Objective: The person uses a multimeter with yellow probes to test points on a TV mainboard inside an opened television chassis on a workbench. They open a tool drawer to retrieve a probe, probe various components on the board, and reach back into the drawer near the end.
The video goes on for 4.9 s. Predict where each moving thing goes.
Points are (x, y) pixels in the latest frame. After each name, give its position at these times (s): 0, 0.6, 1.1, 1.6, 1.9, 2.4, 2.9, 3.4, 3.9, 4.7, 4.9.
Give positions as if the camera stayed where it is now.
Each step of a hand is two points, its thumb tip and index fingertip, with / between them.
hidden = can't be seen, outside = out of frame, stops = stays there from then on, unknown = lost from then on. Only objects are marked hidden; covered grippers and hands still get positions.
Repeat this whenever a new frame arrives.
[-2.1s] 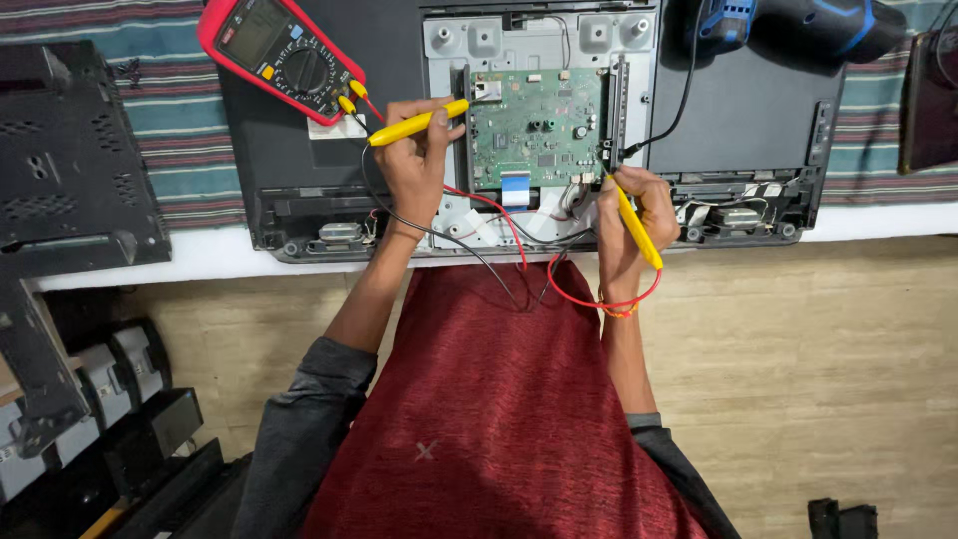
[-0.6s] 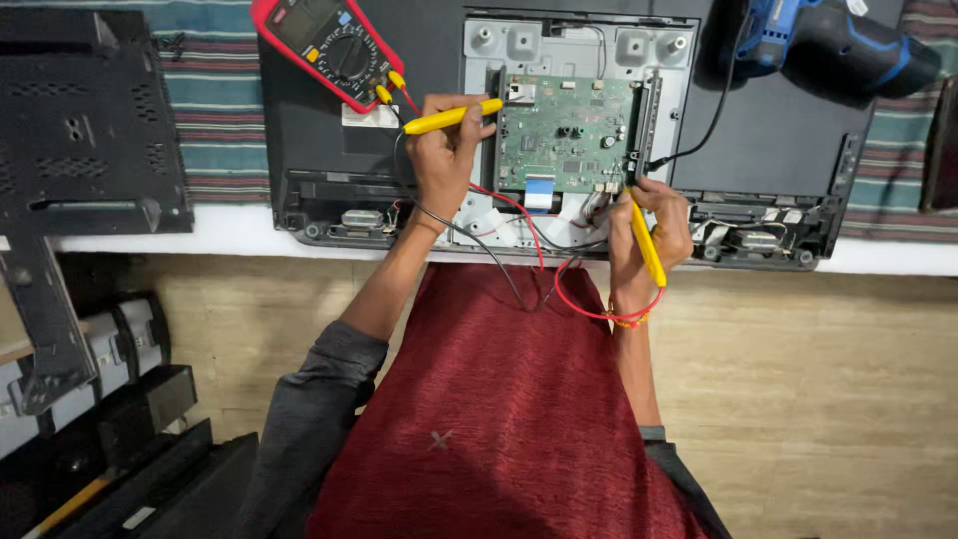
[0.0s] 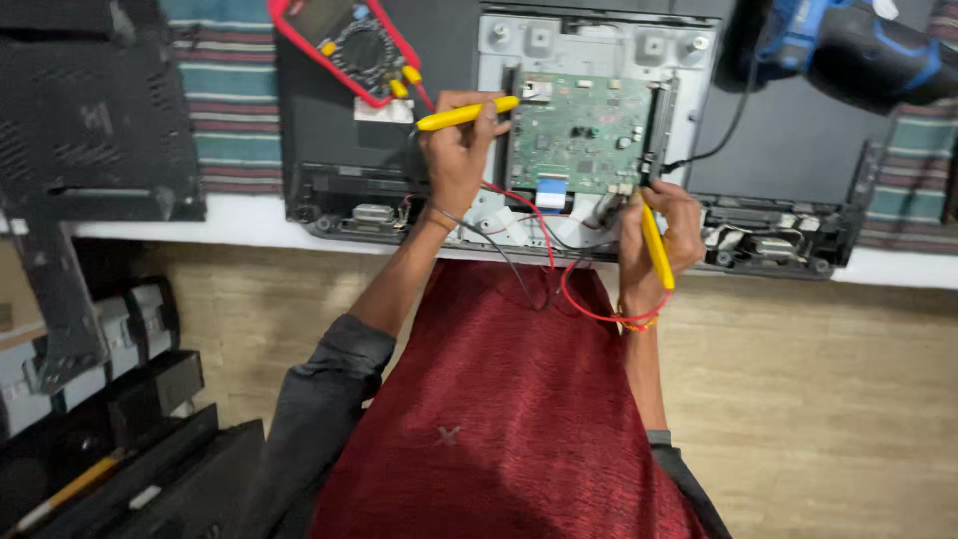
yellow probe with red lead: (656, 243) (662, 237) (660, 243) (644, 243) (638, 241) (641, 242) (643, 240) (682, 234) (677, 229) (661, 226) (660, 227)
right hand: (640, 198)/(650, 195) (650, 197)/(658, 196) (645, 199)/(655, 196) (633, 197)/(646, 199) (625, 197)/(641, 196) (628, 200)/(643, 198) (631, 198)/(645, 197) (668, 189)/(680, 178) (653, 186)/(664, 180) (638, 187)/(646, 180) (639, 188)/(648, 181)

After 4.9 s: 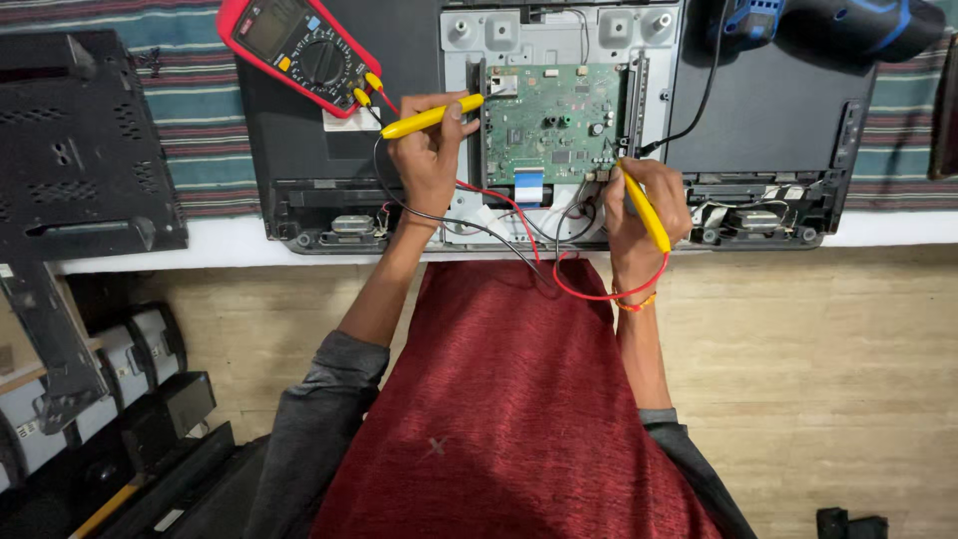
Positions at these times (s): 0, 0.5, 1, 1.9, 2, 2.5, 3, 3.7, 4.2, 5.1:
yellow probe with black lead: (433, 117) (449, 110) (441, 112) (442, 113) (441, 114) (453, 109) (451, 109) (440, 113) (442, 115) (421, 124)
yellow probe with red lead: (645, 210) (649, 205) (644, 205) (649, 204) (649, 204) (659, 202) (660, 204) (662, 215) (659, 213) (625, 243)
left hand: (456, 108)/(451, 101) (468, 102)/(467, 94) (463, 103)/(461, 95) (465, 104)/(461, 97) (465, 103)/(462, 95) (475, 101)/(474, 93) (472, 101)/(471, 92) (464, 103)/(460, 96) (466, 104)/(462, 99) (445, 114)/(438, 105)
right hand: (621, 172)/(628, 164) (623, 166)/(632, 157) (620, 168)/(631, 160) (623, 169)/(631, 161) (625, 169)/(632, 160) (632, 162)/(637, 157) (633, 164)/(637, 157) (637, 169)/(649, 169) (634, 171)/(645, 167) (605, 195)/(618, 190)

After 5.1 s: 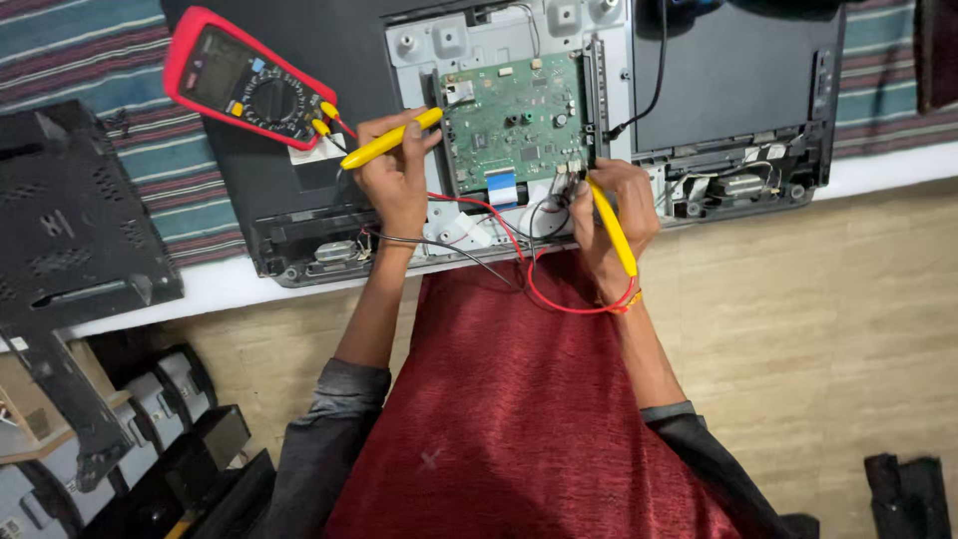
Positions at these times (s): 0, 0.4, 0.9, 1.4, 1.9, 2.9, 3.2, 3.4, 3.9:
yellow probe with black lead: (392, 139) (383, 149) (379, 158) (378, 161) (409, 147) (413, 139) (415, 137) (434, 148) hidden
yellow probe with red lead: (612, 228) (624, 203) (628, 190) (627, 173) (599, 195) (600, 216) (608, 229) (611, 245) (581, 278)
left hand: (414, 125)/(406, 118) (403, 136)/(392, 130) (398, 146)/(388, 137) (399, 148)/(388, 139) (427, 134)/(421, 125) (432, 126)/(426, 117) (435, 125)/(429, 116) (460, 142)/(450, 128) (500, 224)/(498, 200)
right hand: (585, 182)/(598, 174) (587, 185)/(598, 181) (588, 190)/(597, 187) (588, 182)/(598, 177) (607, 175)/(616, 167) (605, 169)/(613, 162) (607, 169)/(617, 161) (601, 169)/(610, 155) (545, 204)/(551, 179)

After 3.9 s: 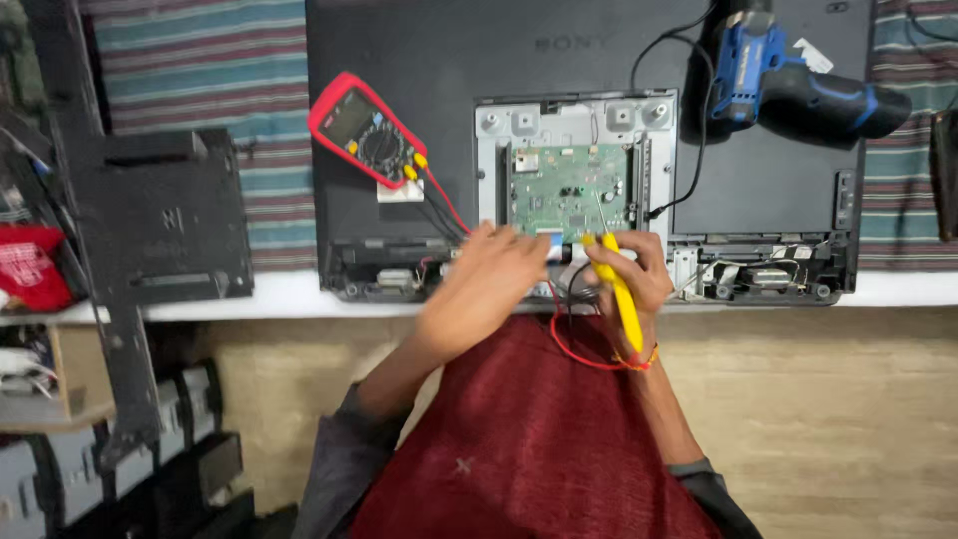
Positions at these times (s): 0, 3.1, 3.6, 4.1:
yellow probe with red lead: (623, 293) (621, 239) stops
left hand: (541, 278)/(543, 257) (401, 279)/(397, 181) (377, 264)/(366, 175) (398, 238)/(383, 170)

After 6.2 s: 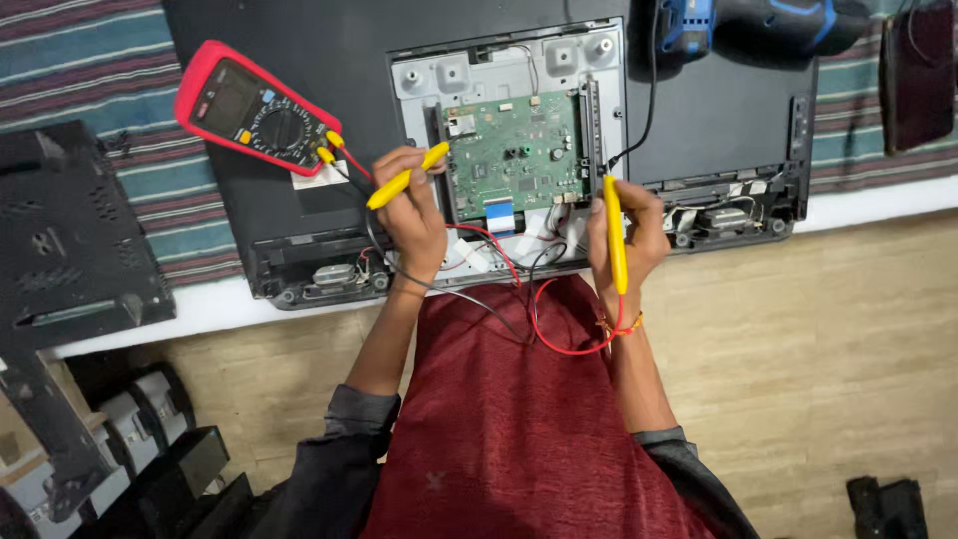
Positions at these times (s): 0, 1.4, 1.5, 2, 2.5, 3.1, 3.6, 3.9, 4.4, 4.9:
yellow probe with black lead: (407, 177) (407, 186) (411, 185) (434, 177) (426, 178) (437, 171) (469, 192) (524, 249) (499, 286) (447, 270)
yellow probe with red lead: (615, 235) (594, 239) (593, 242) (576, 251) (581, 250) (579, 256) (586, 268) (554, 292) (530, 311) (471, 288)
left hand: (415, 169)/(417, 159) (414, 179)/(414, 168) (420, 177)/(420, 168) (441, 167)/(437, 157) (435, 170)/(432, 162) (445, 164)/(442, 155) (482, 190)/(473, 172) (537, 251)/(532, 222) (509, 300)/(524, 255) (446, 266)/(453, 254)
right hand: (602, 200)/(622, 185) (570, 212)/(581, 208) (574, 216)/(583, 209) (588, 206)/(597, 202) (583, 209)/(593, 205) (592, 205)/(602, 204) (593, 208)/(603, 197) (542, 240)/(551, 213) (490, 305)/(539, 192) (588, 204)/(603, 183)

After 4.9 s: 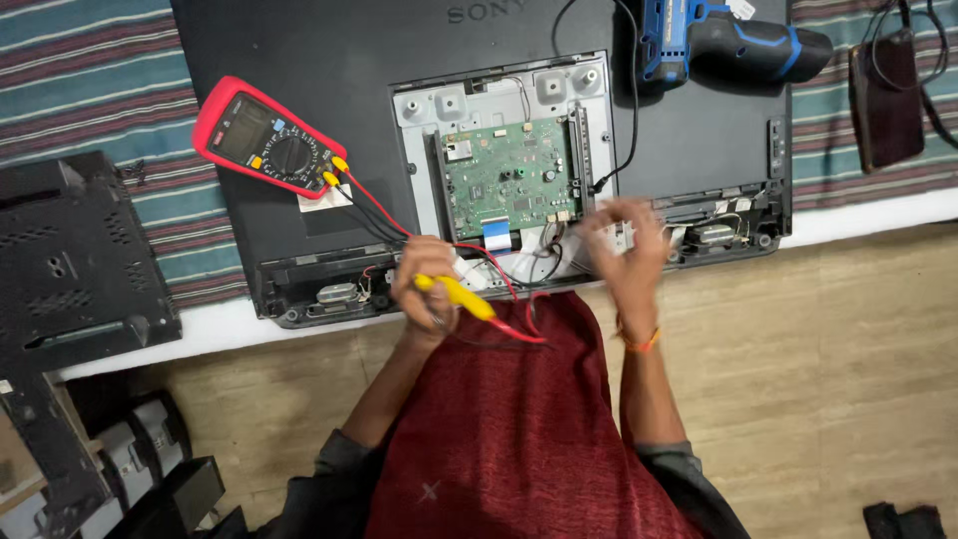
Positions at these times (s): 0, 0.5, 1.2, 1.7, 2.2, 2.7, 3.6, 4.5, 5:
yellow probe with black lead: (446, 287) (436, 287) (434, 282) (524, 327) (582, 262) (615, 220) (609, 222) (564, 272) (503, 280)
yellow probe with red lead: (469, 301) (458, 293) (455, 283) (562, 364) (632, 305) (635, 280) (625, 280) (590, 305) (592, 331)
black power cable with barrel plug: (636, 123) (637, 121) (649, 114) (713, 106) stops
left hand: (445, 284)/(452, 273) (444, 267)/(449, 275) (439, 260)/(448, 270) (543, 325)/(533, 303) (567, 280)/(566, 236) (329, 163)/(292, 145) (317, 152)/(306, 143) (499, 266)/(478, 207) (530, 279)/(532, 246)
right hand: (582, 224)/(596, 203) (589, 208)/(592, 187) (611, 177)/(612, 172) (544, 316)/(538, 248) (543, 260)/(555, 207) (577, 218)/(566, 199) (573, 219)/(564, 203) (544, 257)/(535, 239) (540, 283)/(549, 254)

